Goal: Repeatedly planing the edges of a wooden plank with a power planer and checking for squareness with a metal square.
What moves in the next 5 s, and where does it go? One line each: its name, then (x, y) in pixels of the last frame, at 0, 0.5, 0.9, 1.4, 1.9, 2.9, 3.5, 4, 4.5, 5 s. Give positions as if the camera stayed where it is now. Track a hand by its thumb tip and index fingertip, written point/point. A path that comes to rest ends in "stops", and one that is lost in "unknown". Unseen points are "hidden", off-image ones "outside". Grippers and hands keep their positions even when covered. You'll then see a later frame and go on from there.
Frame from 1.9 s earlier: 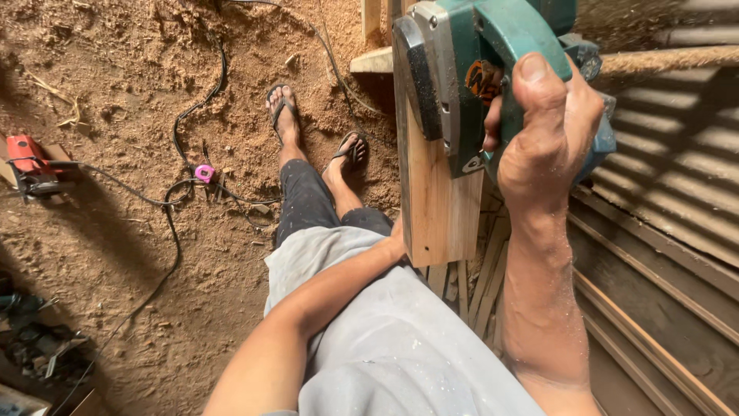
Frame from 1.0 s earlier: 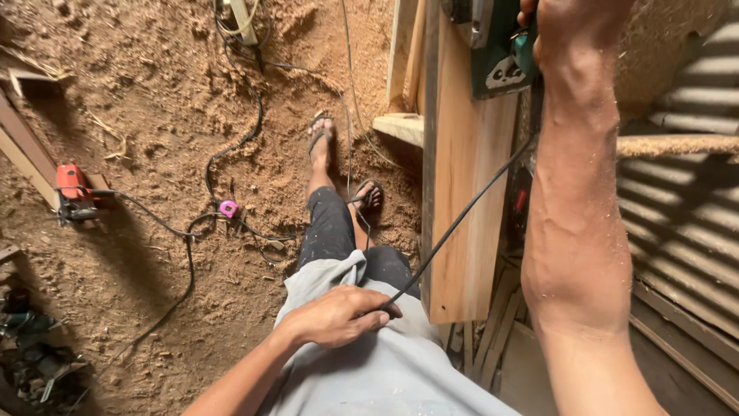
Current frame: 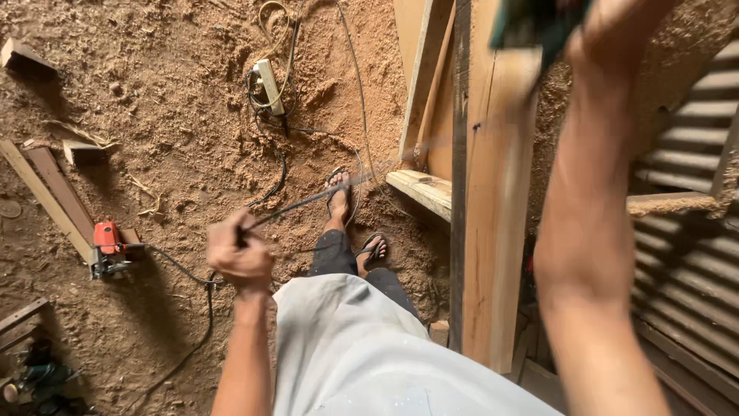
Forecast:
green power planer: hidden (505, 375) outside (485, 390) (491, 316) (517, 85) outside outside (518, 20) (498, 246)
black planer power cord: (312, 199) (360, 373) (384, 387) (375, 391) (352, 360) (303, 210) (293, 17) outside (335, 46) (326, 232)
left hand: (245, 231)/(254, 222) (330, 277)/(348, 254) (415, 298)/(443, 307) (409, 290)/(437, 321) (364, 248)/(404, 255) (192, 41)/(244, 38) outside outside outside (202, 67)/(186, 56)

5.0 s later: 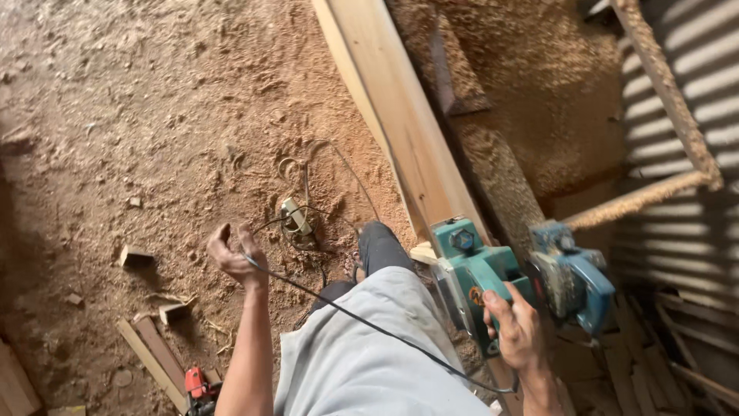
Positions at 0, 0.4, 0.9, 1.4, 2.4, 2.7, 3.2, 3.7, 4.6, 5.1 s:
green power planer: (478, 277) (514, 348) outside (533, 394) (453, 201) (432, 159) (389, 78) outside (465, 275) (524, 393)
black planer power cord: (346, 312) (389, 371) (451, 396) (413, 373) (304, 286) (290, 262) (276, 194) (265, 172) (333, 311) (408, 379)
left hand: (238, 229)/(228, 227) (329, 264)/(357, 247) (441, 309)/(443, 286) (400, 283)/(421, 272) (232, 198)/(268, 176) (209, 178)/(244, 155) (198, 104)/(231, 97) (215, 94)/(241, 92) (288, 236)/(317, 228) (409, 294)/(447, 303)
right hand: (490, 298)/(493, 305) (531, 377)/(523, 376) outside outside (456, 215)/(455, 239) (434, 167)/(434, 193) (392, 87)/(393, 114) outside/(347, 19) (476, 298)/(479, 318) outside

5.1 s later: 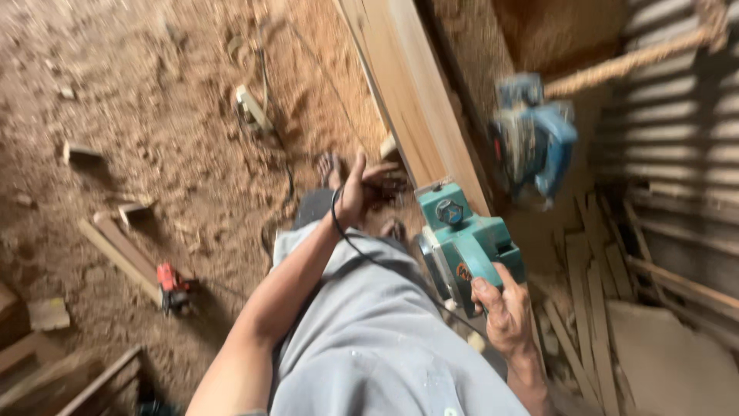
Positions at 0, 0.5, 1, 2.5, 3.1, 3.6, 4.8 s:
green power planer: (468, 248) (509, 333) (485, 289) (388, 36) outside outside outside
black planer power cord: (358, 251) (392, 304) (390, 307) (225, 168) (152, 22) outside outside
left hand: (359, 163)/(404, 177) (393, 217)/(425, 227) (390, 216)/(432, 223) (87, 68)/(138, 45) outside outside outside
right hand: (482, 289)/(482, 309) (527, 387)/(517, 391) (501, 336)/(492, 335) (394, 50)/(395, 85) outside outside outside

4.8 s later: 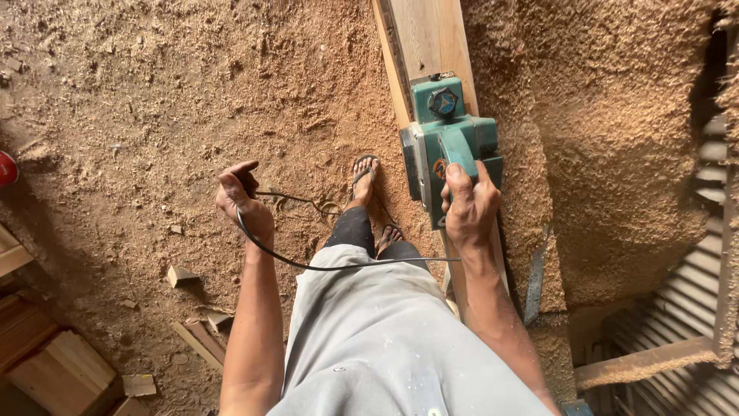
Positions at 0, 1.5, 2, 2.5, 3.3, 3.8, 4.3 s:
green power planer: (450, 148) hidden outside outside outside outside outside
long wooden plank: (433, 58) (433, 58) (433, 58) (505, 402) outside outside (392, 402)
black planer power cord: (312, 268) (464, 348) stops
left hand: (222, 186)/(256, 172) (477, 326)/(448, 282) (499, 393)/(463, 347) outside outside outside outside

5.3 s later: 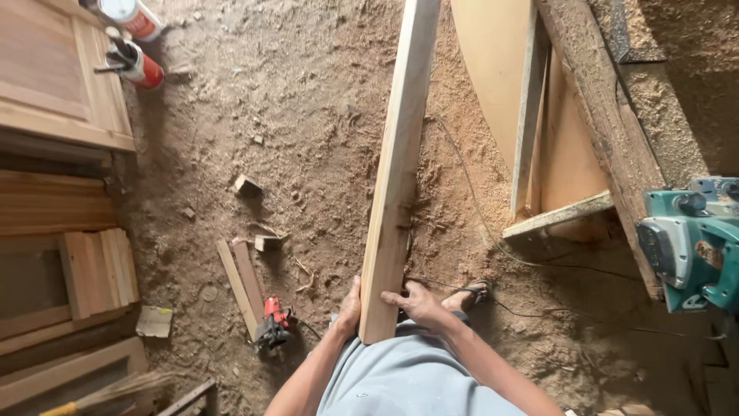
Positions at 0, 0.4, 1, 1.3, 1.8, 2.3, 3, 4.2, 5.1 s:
long wooden plank: (400, 171) (387, 173) (382, 182) (381, 184) (379, 186) (379, 188) (379, 188) (378, 190) (375, 204)
left hand: (363, 277)/(377, 294) (357, 274)/(370, 291) (347, 273)/(362, 285) stops
right hand: (381, 298)/(393, 301) (360, 294)/(377, 309) stops

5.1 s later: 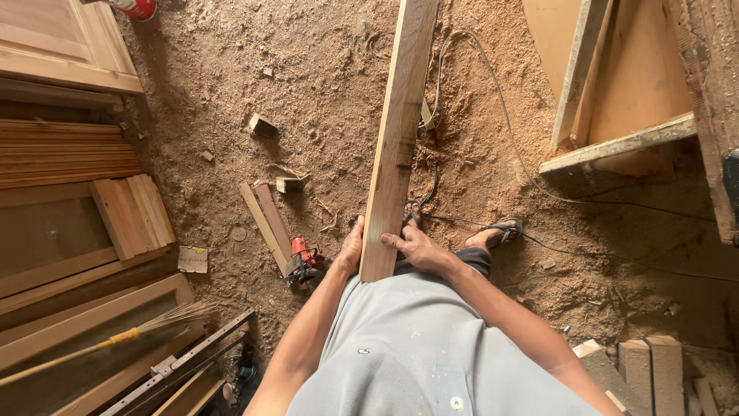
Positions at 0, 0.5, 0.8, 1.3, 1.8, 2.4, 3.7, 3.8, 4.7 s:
long wooden plank: (397, 141) (399, 141) (398, 139) (399, 137) (400, 136) (456, 135) outside outside outside
left hand: (365, 218)/(381, 230) (365, 218)/(382, 229) (365, 218)/(381, 228) (364, 219)/(381, 228) (362, 219)/(378, 229) (448, 252)/(433, 249) outside outside outside
right hand: (378, 239)/(398, 253) (381, 239)/(399, 253) (381, 238)/(398, 252) (384, 241)/(395, 253) (384, 241)/(396, 252) (432, 251)/(442, 237) outside outside outside

